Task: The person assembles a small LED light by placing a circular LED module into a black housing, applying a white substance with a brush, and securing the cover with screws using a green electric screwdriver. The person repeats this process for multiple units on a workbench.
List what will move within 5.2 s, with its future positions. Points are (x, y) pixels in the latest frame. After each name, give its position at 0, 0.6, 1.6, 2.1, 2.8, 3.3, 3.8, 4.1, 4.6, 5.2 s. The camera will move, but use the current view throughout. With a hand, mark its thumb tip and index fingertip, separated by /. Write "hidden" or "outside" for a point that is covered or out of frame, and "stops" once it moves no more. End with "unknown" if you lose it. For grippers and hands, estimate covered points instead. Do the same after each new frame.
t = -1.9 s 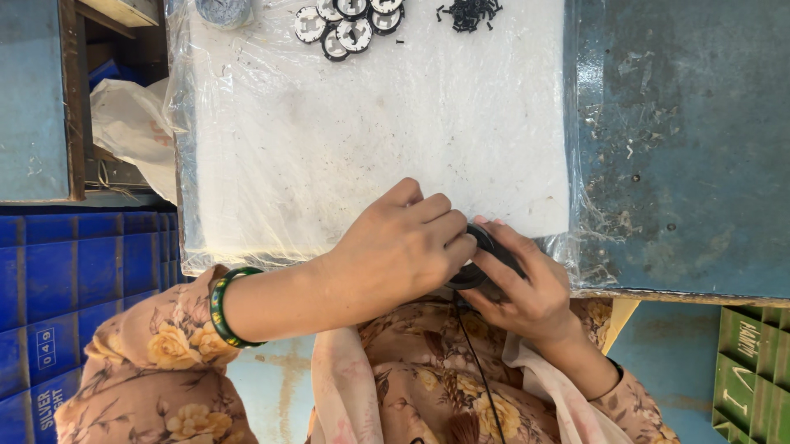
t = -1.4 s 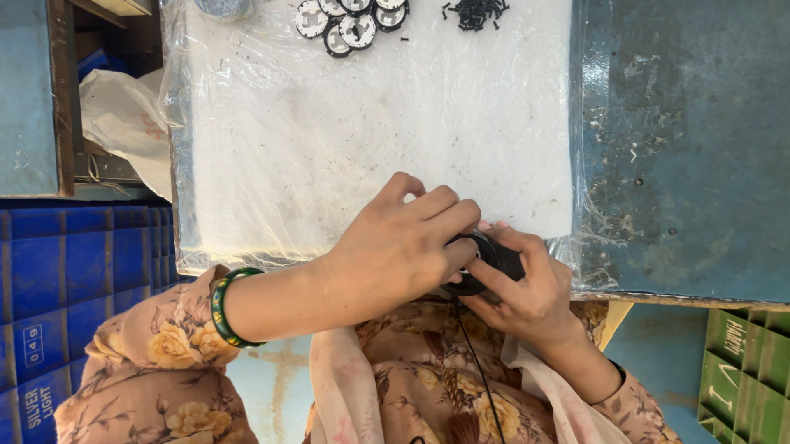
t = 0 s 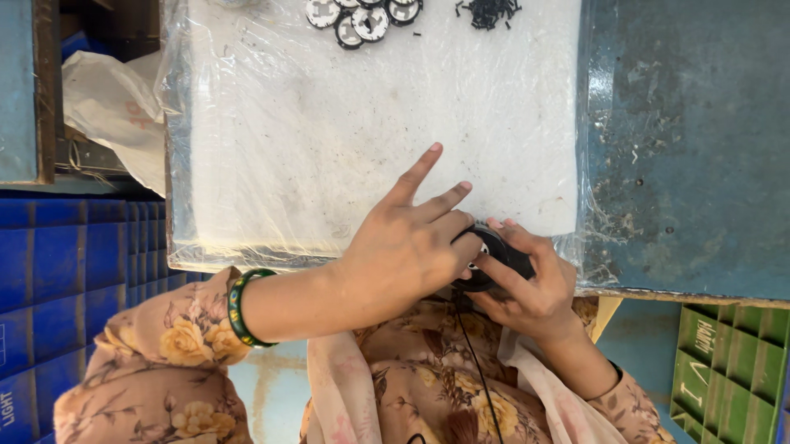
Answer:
black round lamp housing with cable: (489, 259) (486, 262) (483, 263) (496, 272) (503, 276) (487, 265) (496, 273) (496, 273) (491, 267) (491, 265)
left hand: (455, 252)/(452, 244) (457, 270)/(457, 252) (454, 262)/(454, 256) (457, 257)/(460, 256) (461, 257)/(468, 259) (452, 248)/(454, 245) (454, 265)/(454, 258) (457, 265)/(456, 257) (460, 256)/(472, 235) (453, 262)/(468, 244)
right hand: (466, 270)/(475, 248) (461, 270)/(506, 244) stops

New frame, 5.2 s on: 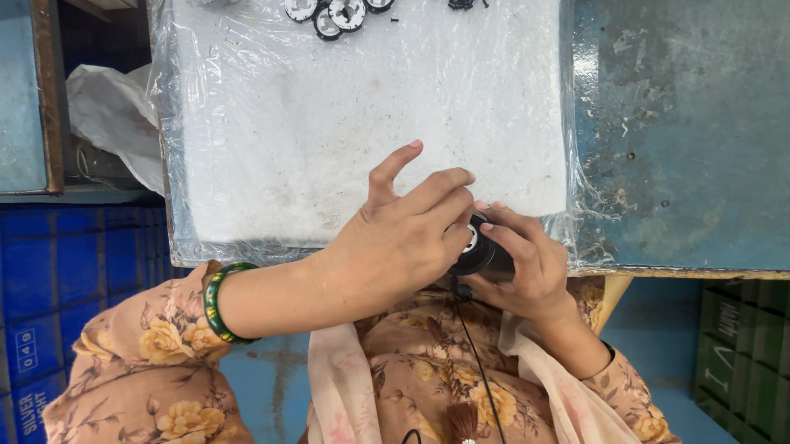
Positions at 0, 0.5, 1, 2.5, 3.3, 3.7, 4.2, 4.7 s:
left hand: (440, 245)/(454, 226) (446, 256)/(452, 230) (441, 245)/(446, 234) (440, 236)/(440, 235) (442, 236)/(441, 233) (427, 270)/(431, 251) (430, 253)/(442, 255) (426, 254)/(452, 254)
right hand: (454, 258)/(490, 222) (454, 258)/(492, 225) (453, 262)/(494, 223) (460, 258)/(480, 244) (457, 262)/(504, 235) (473, 261)/(504, 203) (457, 276)/(504, 196) (460, 267)/(492, 198)

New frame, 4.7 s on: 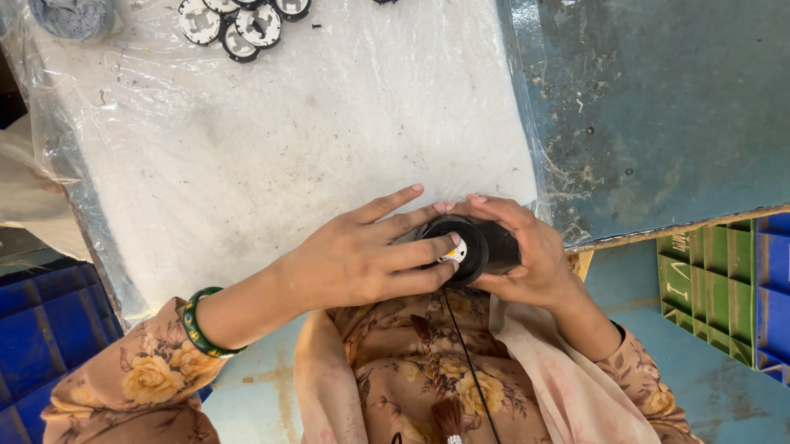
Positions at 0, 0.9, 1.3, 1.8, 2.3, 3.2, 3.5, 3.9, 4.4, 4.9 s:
black round lamp housing with cable: (469, 249) (475, 250) (475, 248) (472, 251) (473, 245) (488, 248) (492, 249) (475, 246) (462, 251) (460, 252)
left hand: (418, 271)/(445, 266) (443, 268)/(450, 265) (428, 264)/(442, 259) (418, 270)/(431, 267) (448, 279)/(438, 242) (454, 273)/(450, 250) (450, 275)/(448, 250) (440, 284)/(443, 267) (434, 272)/(428, 271) (430, 261)/(433, 271)
right hand: (451, 271)/(473, 200) (464, 271)/(484, 198) (466, 275)/(484, 199) (461, 274)/(481, 199) (459, 272)/(476, 199) (462, 267)/(493, 226) (465, 260)/(481, 248) (457, 274)/(478, 247) (455, 280)/(490, 223) (455, 278)/(492, 241)

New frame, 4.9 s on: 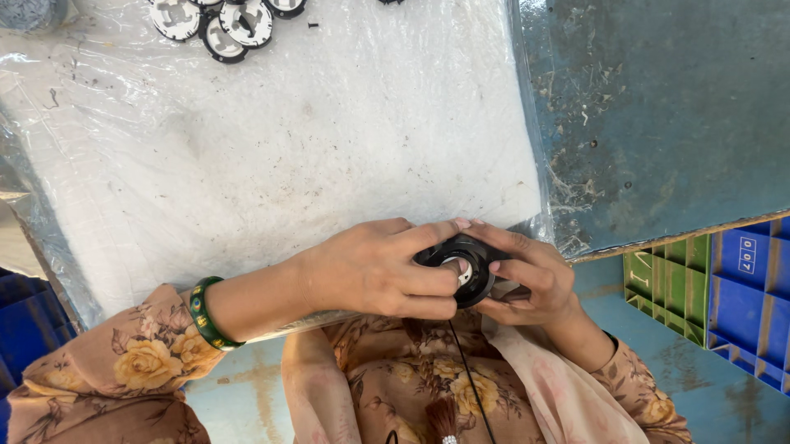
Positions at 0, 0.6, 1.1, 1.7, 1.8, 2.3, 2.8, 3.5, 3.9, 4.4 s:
left hand: (437, 279)/(441, 290) (435, 279)/(432, 290) (443, 292)/(424, 291) (444, 297)/(428, 292) (436, 292)/(429, 290) (434, 281)/(430, 283) (444, 289)/(435, 271) (425, 290)/(435, 281) (432, 324)/(442, 283) (444, 300)/(456, 274)
right hand: (458, 292)/(500, 259) (466, 287)/(476, 249) (461, 300)/(481, 254) (459, 298)/(482, 254) (461, 296)/(483, 258) (475, 287)/(477, 262) (472, 283)/(476, 257) (458, 284)/(504, 266) (463, 278)/(504, 267) (462, 281)/(506, 261)

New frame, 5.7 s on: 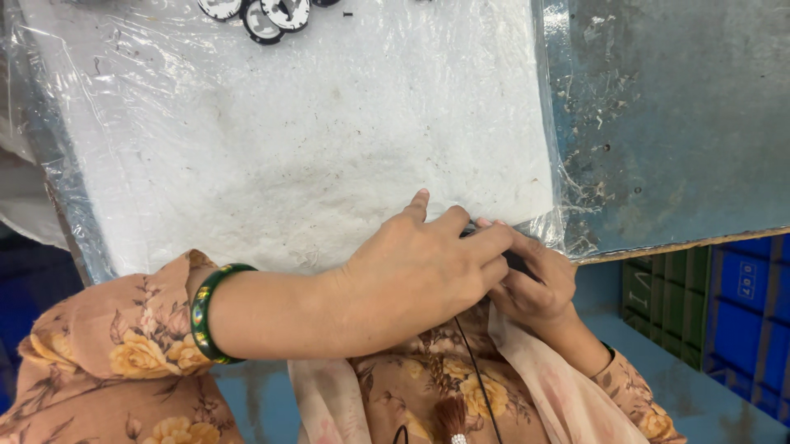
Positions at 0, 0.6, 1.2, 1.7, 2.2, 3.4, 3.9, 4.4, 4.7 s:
black round lamp housing with cable: (494, 253) (485, 243) (468, 256) (468, 249) (466, 256) (476, 247) (477, 220) (453, 169) (455, 169)
white circular LED holder disc: hidden hidden (463, 261) (467, 249) (467, 255) (477, 251) (472, 223) (451, 167) (453, 168)
green electric screwdriver: hidden hidden hidden hidden hidden hidden hidden outside (709, 154)
small black screw: hidden outside outside outside (479, 102) hidden hidden hidden hidden
left hand: (458, 289)/(466, 271) (462, 295)/(465, 267) (425, 273)/(438, 277) (435, 266)/(456, 271) (429, 273)/(455, 278) (443, 267)/(468, 272) (437, 237)/(460, 244) (425, 215)/(447, 190) (427, 216)/(447, 188)
right hand: (478, 262)/(494, 265) (479, 260)/(517, 245) (490, 269)/(520, 218) (477, 10)/outside (488, 105)/(494, 105) (495, 251)/(510, 224) unknown

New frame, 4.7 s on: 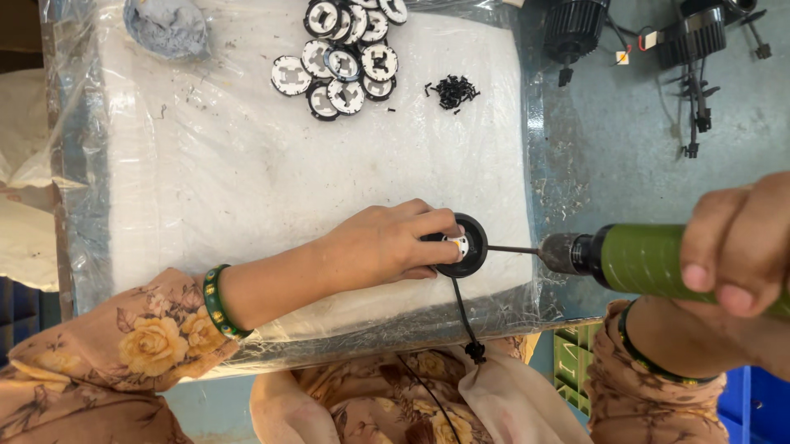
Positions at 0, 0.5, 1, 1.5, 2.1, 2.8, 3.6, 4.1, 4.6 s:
green electric screwdriver: (654, 259) (642, 253) (640, 252) (640, 255) (623, 246) (682, 161) (695, 304) (650, 281) (653, 285)
small black screw: (391, 110) (391, 110) (391, 110) (391, 110) (391, 110) (391, 110) (388, 101) (453, 207) (455, 235)
left hand: (430, 284)/(452, 261) (434, 282)/(455, 263) (432, 280)/(455, 265) (432, 278)/(457, 264) (434, 273)/(462, 265) (441, 247)/(446, 191) (383, 105)/(374, 98) (441, 202)/(451, 192) (446, 231)/(444, 225)
right hand: (761, 317)/(751, 307) (750, 329)/(746, 306) (745, 290)/(739, 298) (713, 276)/(744, 285) (701, 283)/(747, 268) (776, 143)/(759, 146) (737, 293)/(743, 263) (711, 297)/(699, 292) (706, 288)/(693, 285)

